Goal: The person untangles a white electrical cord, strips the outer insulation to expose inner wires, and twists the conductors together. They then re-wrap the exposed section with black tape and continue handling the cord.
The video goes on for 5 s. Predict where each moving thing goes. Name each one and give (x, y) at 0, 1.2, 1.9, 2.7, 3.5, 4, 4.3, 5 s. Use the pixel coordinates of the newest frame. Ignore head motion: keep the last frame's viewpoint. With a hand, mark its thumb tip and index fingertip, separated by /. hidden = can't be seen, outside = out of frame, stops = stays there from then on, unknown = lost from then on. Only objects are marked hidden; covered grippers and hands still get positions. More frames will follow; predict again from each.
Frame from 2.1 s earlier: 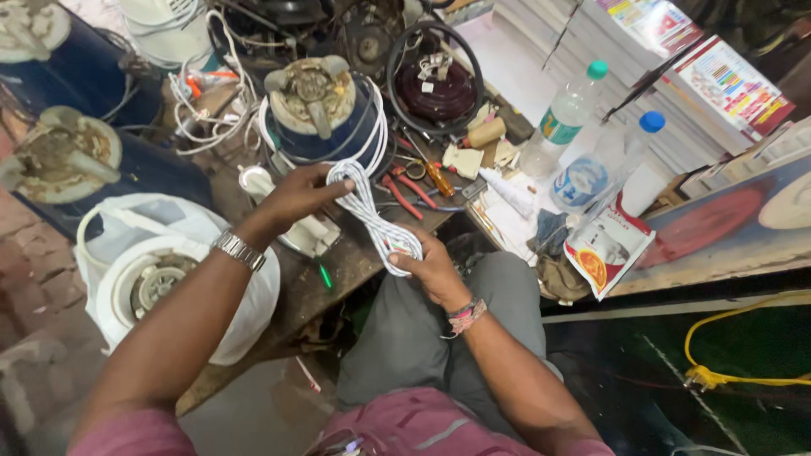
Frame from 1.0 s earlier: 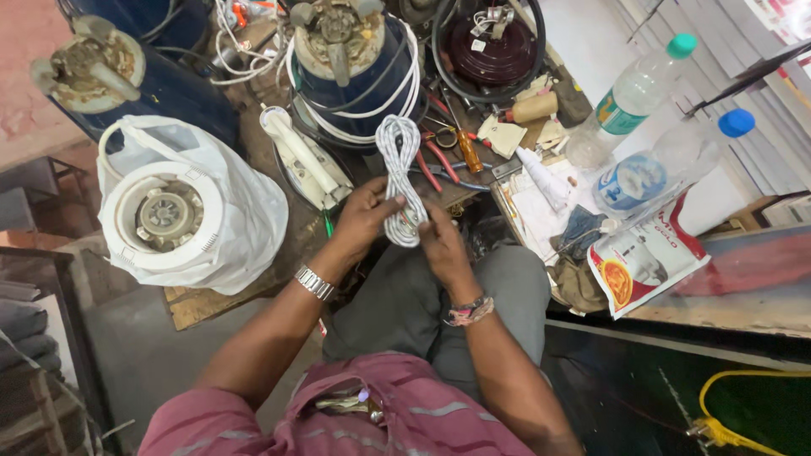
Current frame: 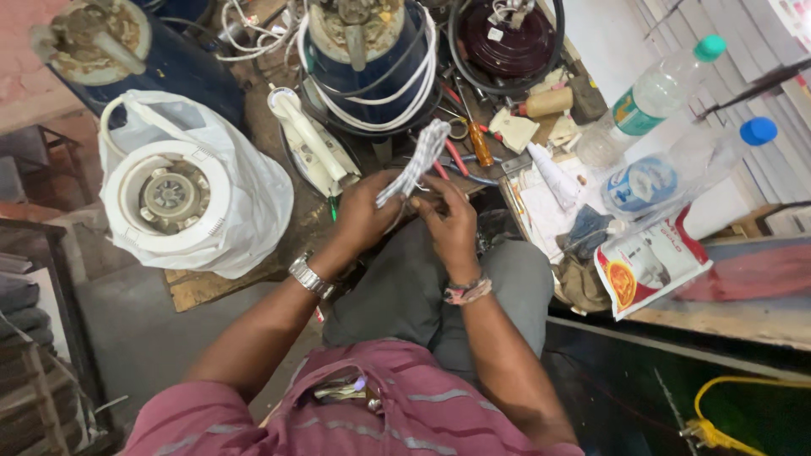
white braided power cord: (416, 167) (381, 216) (381, 192) (391, 233) (307, 135) (371, 186) (397, 179) (445, 196)
thin white twist tie: (422, 189) hidden (409, 212) (392, 223) (481, 172) (488, 107) hidden hidden
left hand: (400, 197)/(400, 174) (394, 231)/(404, 214) (394, 219)/(395, 195) (358, 205)/(401, 220) (302, 163)/(303, 144) (372, 208)/(368, 189) (385, 189)/(384, 178) (349, 265)/(383, 250)
right hand: (414, 200)/(422, 182) (415, 201)/(418, 200) (405, 214)/(402, 210) (396, 230)/(400, 224) (503, 185)/(499, 192) (452, 185)/(449, 176) (401, 212)/(399, 192) (466, 188)/(474, 171)

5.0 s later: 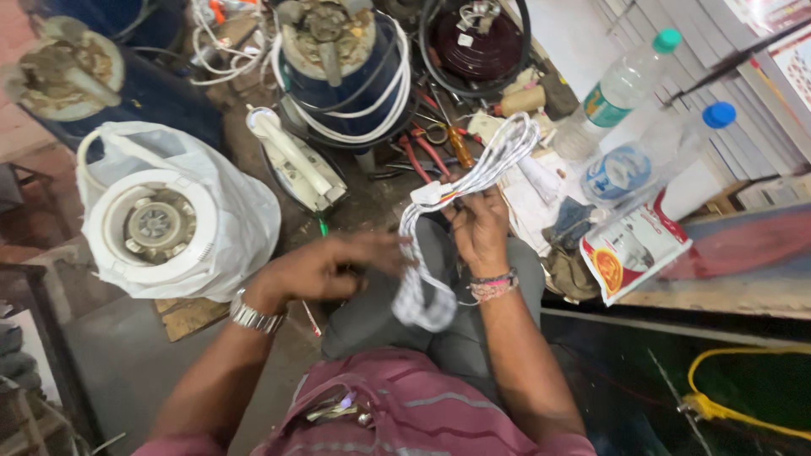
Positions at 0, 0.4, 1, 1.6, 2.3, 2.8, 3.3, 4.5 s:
white braided power cord: (444, 203) (447, 210) (457, 208) (427, 281) (428, 272) (439, 271) (425, 292) (427, 281)
black tape roll: (437, 134) (437, 134) (437, 134) (437, 134) (437, 134) (437, 134) (437, 134) (445, 119)
left hand: (358, 283)/(391, 266) (428, 231)/(428, 202) (367, 191)/(369, 174) (395, 258)/(411, 248) (395, 238)/(394, 240) (445, 329)/(457, 322) (377, 213)/(394, 199) (368, 196)/(374, 196)
right hand: (464, 193)/(470, 176) (446, 203)/(449, 186) (473, 213)/(465, 195) (442, 279)/(452, 233) (475, 221)/(482, 210) (469, 296)/(478, 287) (434, 286)/(432, 275) (438, 108)/(438, 103)

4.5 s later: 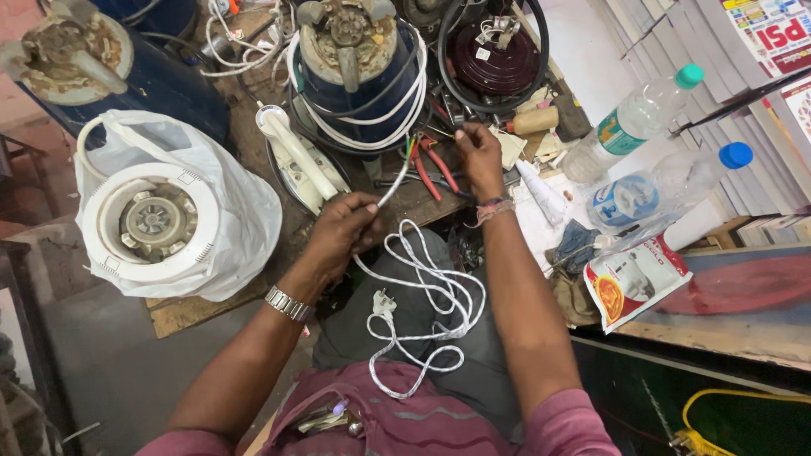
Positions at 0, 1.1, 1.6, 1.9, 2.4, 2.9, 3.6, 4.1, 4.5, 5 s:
black tape roll: (459, 134) (436, 183) (432, 196) (444, 199) (435, 193) (428, 192) (418, 200) (413, 199) (415, 201) (416, 207)
left hand: (375, 206)/(381, 206) (414, 182)/(414, 166) (417, 189)/(411, 181) (419, 201)/(415, 185) (412, 175)/(411, 160) (402, 177)/(411, 166) (404, 187)/(407, 179) (402, 186)/(406, 177) (405, 192)/(410, 183) (408, 194)/(405, 189)
right hand: (452, 121)/(452, 116) (429, 193)/(434, 186) (427, 196)/(435, 188) (442, 194)/(450, 190) (437, 197)/(443, 195) (429, 198)/(429, 191) (421, 205)/(424, 204) (419, 206)/(421, 203) (420, 202)/(422, 206) (412, 209)/(417, 199)

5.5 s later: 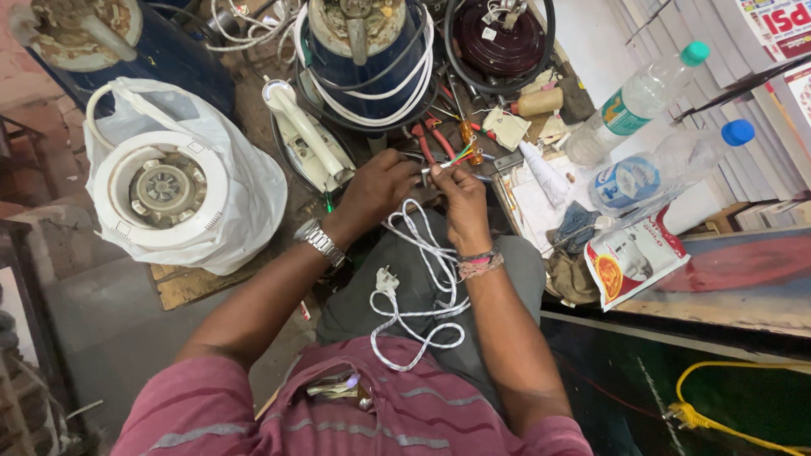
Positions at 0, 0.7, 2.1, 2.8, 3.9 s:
black tape roll: (427, 181) hidden (395, 162) (401, 135) (403, 143)
left hand: (415, 184)/(415, 169) (410, 203)/(399, 188) (381, 153)/(385, 141) (396, 180)/(398, 168) (401, 185)/(403, 173)
right hand: (437, 169)/(434, 177) (430, 166)/(435, 153) (405, 181)/(399, 156) (389, 144)/(397, 114) (398, 152)/(406, 136)

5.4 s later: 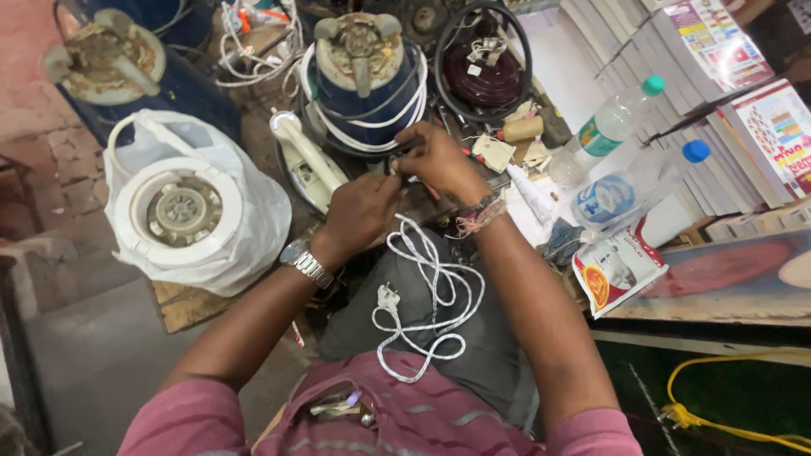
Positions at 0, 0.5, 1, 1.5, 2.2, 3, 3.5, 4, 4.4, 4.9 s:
white braided power cord: (432, 291) (429, 291) (431, 292) (429, 292) (420, 299) (420, 302) (416, 305) (425, 291) (424, 291) (414, 293)
black tape roll: (405, 152) (398, 173) (406, 167) (406, 145) (399, 220) (401, 251) (403, 273) hidden hidden hidden
left hand: (404, 196)/(396, 191) (385, 173)/(379, 189) (400, 198)/(397, 191) (398, 184)/(390, 180) (389, 163)/(387, 179) (394, 193)/(393, 188) (389, 224)/(375, 221) (413, 311)/(413, 304) (393, 204)/(394, 218) (390, 195)/(401, 204)
right hand: (392, 164)/(395, 141) (407, 175)/(418, 157) (439, 168)/(447, 161) (395, 162)/(397, 134) (407, 206)/(409, 198) (399, 198)/(396, 195) (389, 222)/(387, 228) (425, 211)/(433, 210) (452, 158)/(457, 141) (419, 188)/(412, 178)

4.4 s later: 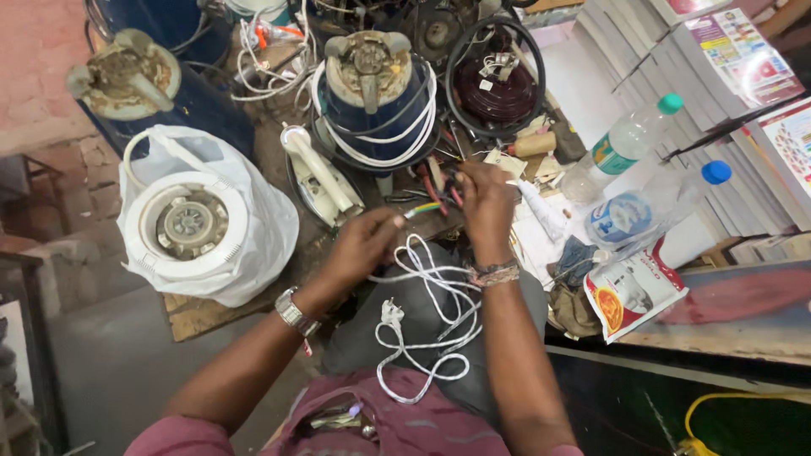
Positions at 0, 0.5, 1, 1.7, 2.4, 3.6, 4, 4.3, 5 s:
black tape roll: hidden hidden hidden hidden (420, 210) (479, 171) (477, 148) stops
left hand: (399, 221)/(399, 235) (396, 212)/(408, 221) (412, 221)/(403, 225) (416, 229)/(397, 231) (348, 247)/(347, 246) (369, 253)/(366, 261) (373, 232)/(376, 243) (393, 233)/(399, 228) (408, 251)/(411, 254)
right hand: (461, 175)/(466, 158) (426, 205)/(419, 195) (423, 203)/(425, 213) (419, 204)/(420, 213) (347, 260)/(345, 254) (471, 188)/(479, 172) (415, 225)/(418, 209) (400, 254)/(401, 234) (420, 236)/(421, 232)

